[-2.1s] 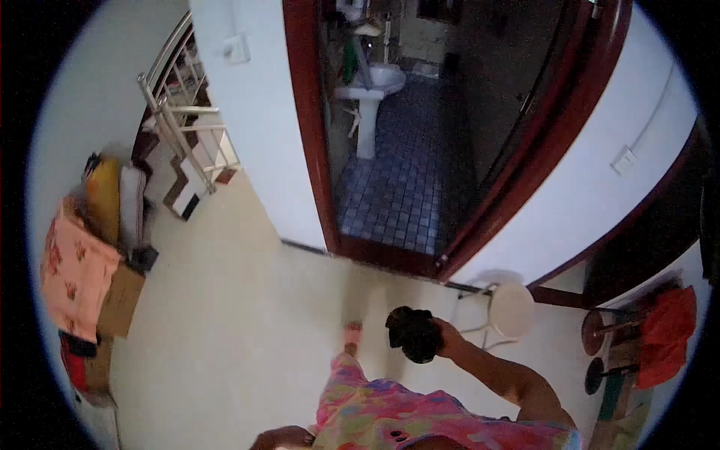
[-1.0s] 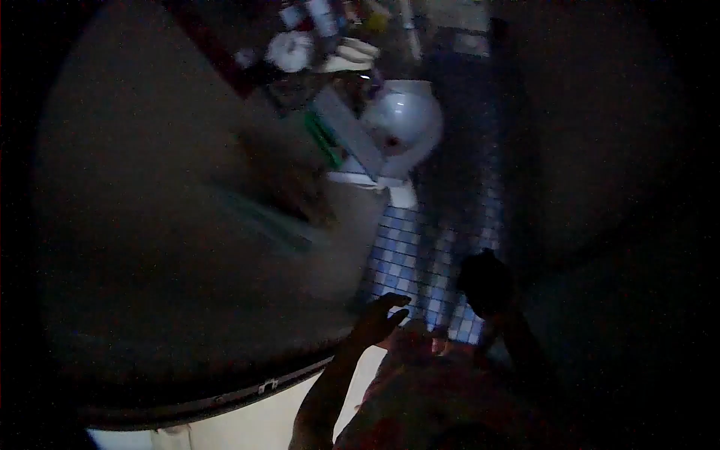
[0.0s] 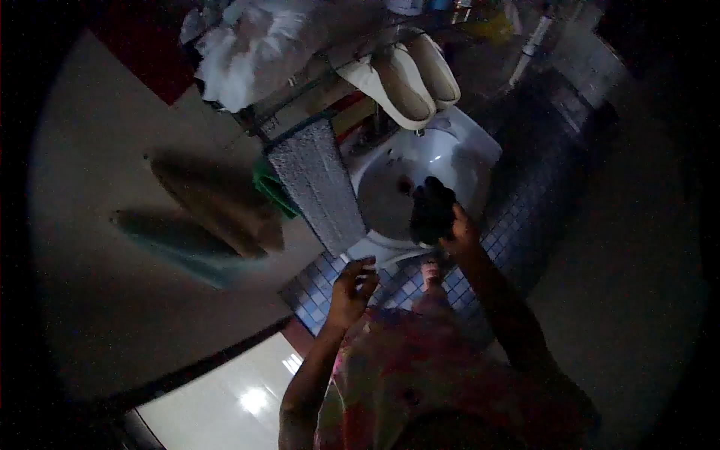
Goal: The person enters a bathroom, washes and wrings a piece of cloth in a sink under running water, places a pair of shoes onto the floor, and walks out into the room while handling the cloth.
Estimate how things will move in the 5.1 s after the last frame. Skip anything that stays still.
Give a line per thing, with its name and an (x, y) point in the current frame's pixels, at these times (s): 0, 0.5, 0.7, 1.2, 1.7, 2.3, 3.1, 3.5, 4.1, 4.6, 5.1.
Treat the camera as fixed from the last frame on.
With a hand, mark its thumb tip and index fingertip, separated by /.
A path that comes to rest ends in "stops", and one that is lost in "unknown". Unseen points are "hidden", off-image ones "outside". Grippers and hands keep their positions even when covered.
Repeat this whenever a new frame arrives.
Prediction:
black cloth: (432, 211) (421, 187) (424, 191) (426, 187) (427, 186) (425, 192) (411, 185) (410, 178) (415, 191) (412, 182) (417, 185)
left hand: (374, 279)/(370, 263) (428, 192)/(412, 184) (427, 204)/(414, 192) (413, 198)/(416, 191) (412, 195)/(413, 189) (408, 193)/(411, 187) (410, 186)/(396, 183) (407, 187)/(398, 202) (401, 196)/(395, 203) (404, 187)/(398, 197) (408, 186)/(397, 192)
right hand: (446, 213)/(439, 202) (438, 171)/(430, 170) (432, 158)/(429, 149) (386, 145)/(378, 131) (402, 137)/(388, 124) (420, 186)/(407, 182) (413, 180)/(406, 178) (409, 172)/(411, 170) (413, 180)/(408, 176) (415, 170)/(406, 168) (419, 177)/(414, 175)

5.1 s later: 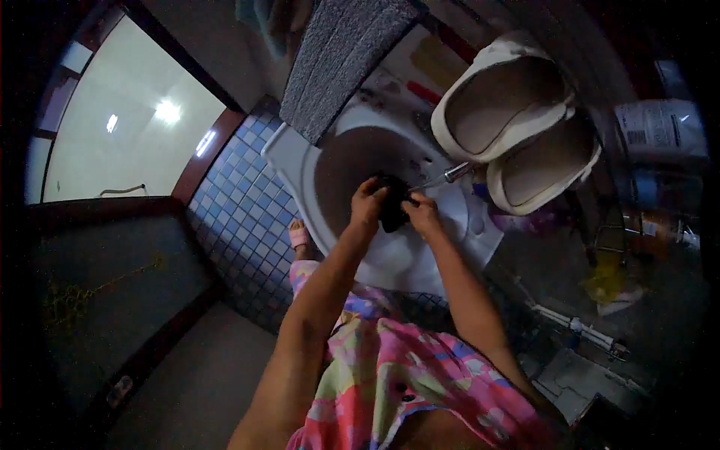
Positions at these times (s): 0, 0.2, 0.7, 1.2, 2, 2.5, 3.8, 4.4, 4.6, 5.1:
black cloth: (393, 202) (398, 202) (401, 211) (391, 204) (400, 208) (398, 211) (385, 210) (390, 202) (383, 206) (396, 222)
left hand: (385, 189)/(379, 179) (373, 196)/(365, 188) (386, 191)/(391, 187) (374, 183)/(376, 188) (388, 200)/(390, 200) (385, 201)/(388, 201) (375, 186)/(386, 190) (372, 177)/(395, 180) (385, 184)/(398, 190) (387, 200)/(395, 205)
right hand: (404, 205)/(406, 199) (427, 188)/(421, 186) (424, 206)/(418, 202) (400, 195)/(405, 195) (398, 183)/(407, 180) (401, 187)/(406, 192) (397, 205)/(398, 195) (394, 195)/(394, 190) (394, 195)/(396, 196) (401, 199)/(404, 203)

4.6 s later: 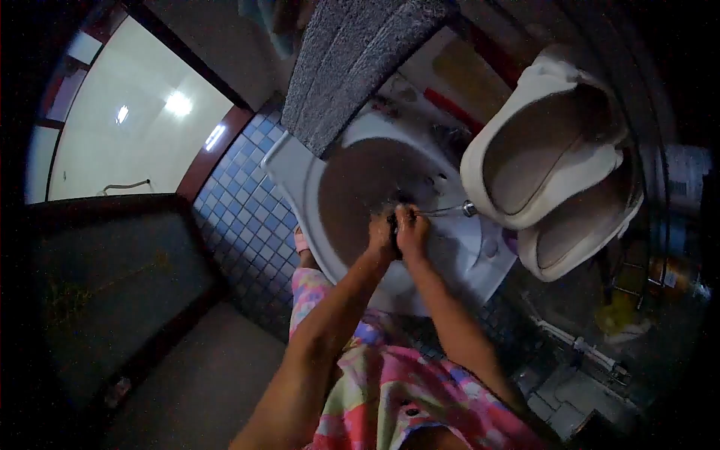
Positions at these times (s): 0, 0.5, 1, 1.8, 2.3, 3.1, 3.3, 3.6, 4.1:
black cloth: (393, 223) (405, 237) (412, 243) (406, 248) (407, 246) (419, 258) stops
left hand: (396, 201)/(409, 207) (397, 215)/(405, 219) (410, 204)/(402, 185) (389, 121)/(384, 100) (383, 144)/(382, 140) (387, 217)/(389, 218) (384, 217)/(384, 226) (389, 219)/(388, 222) (393, 215)/(389, 226)
right hand: (405, 210)/(407, 211) (411, 213)/(414, 217) (417, 232)/(420, 222) (413, 247)/(415, 236) (414, 244)/(420, 233) (428, 256)/(434, 246) stops

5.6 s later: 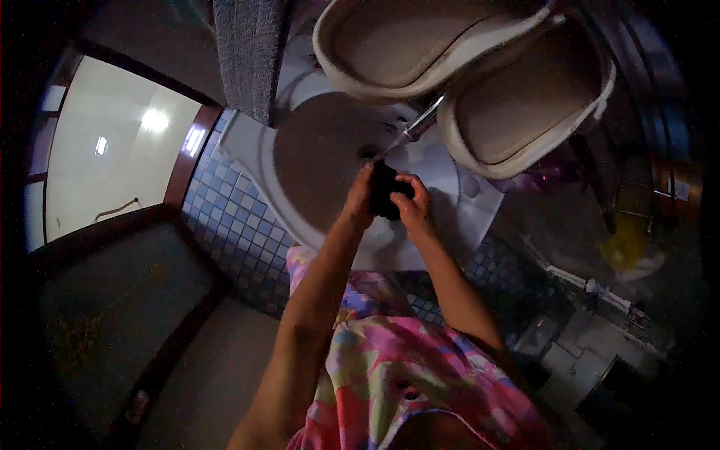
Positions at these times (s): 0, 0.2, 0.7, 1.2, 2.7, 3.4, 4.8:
black cloth: (386, 191) (367, 186) (362, 172) (370, 169) (373, 176) (363, 175) (372, 181)
left hand: (364, 164)/(381, 164) (349, 159)/(371, 158) (351, 153)/(362, 159) (353, 152)/(361, 148) (338, 147)/(361, 154) (357, 180)/(362, 176) (366, 165)/(366, 159)
right hand: (393, 192)/(398, 179) (368, 183)/(371, 167) (361, 158)/(369, 160) (388, 173)/(388, 159) (404, 175)/(402, 165) (395, 183)/(400, 178) (389, 166)/(391, 163)

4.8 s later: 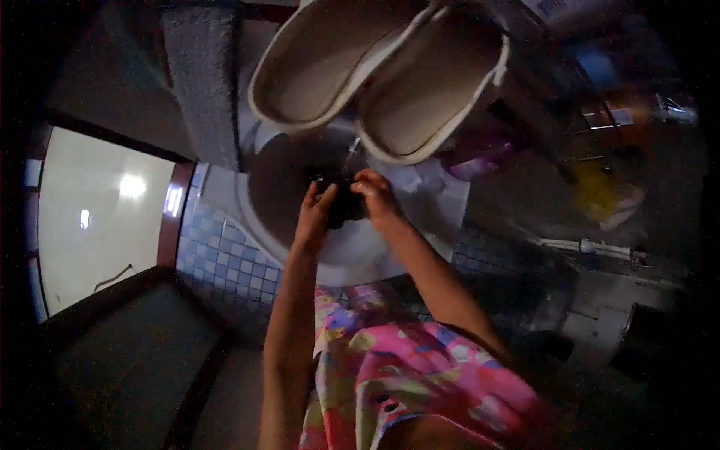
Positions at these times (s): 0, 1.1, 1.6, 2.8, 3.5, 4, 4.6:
black cloth: (342, 201) (329, 193) (323, 193) (351, 203) (327, 193) (333, 190) (352, 199)
left hand: (332, 188)/(332, 183) (276, 177)/(276, 159) (284, 177)/(277, 170) (325, 181)/(337, 183) (309, 175)/(333, 174) (320, 180)/(334, 177) (326, 180)/(335, 178)
right hand: (354, 184)/(356, 181) (372, 196)/(376, 163) (346, 212)/(348, 195) (361, 192)/(363, 188) (332, 213)/(322, 198) (332, 195)/(340, 187) (372, 181)/(376, 179)

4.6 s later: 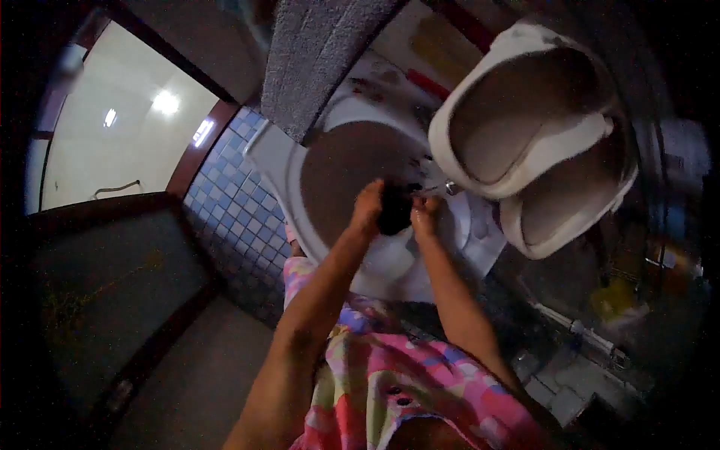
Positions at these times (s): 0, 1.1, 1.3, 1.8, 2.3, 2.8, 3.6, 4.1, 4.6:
black cloth: (394, 208) (376, 205) (394, 215) (387, 200) (385, 212) (404, 208) (384, 213) (406, 207) (387, 218)
left hand: (379, 182)/(388, 183) (377, 191)/(384, 195) (383, 196)/(388, 200) (400, 212)/(396, 207) (387, 192)/(390, 173) (371, 187)/(391, 193) (388, 189)/(403, 196) (380, 199)/(391, 201) (380, 194)/(393, 201)
right hand: (417, 198)/(421, 195) (391, 194)/(396, 194) (406, 196)/(410, 193) (403, 187)/(405, 184) (384, 208)/(386, 194) (377, 210)/(385, 196) (407, 186)/(407, 192) (390, 218)/(400, 202) (398, 199)/(397, 203)

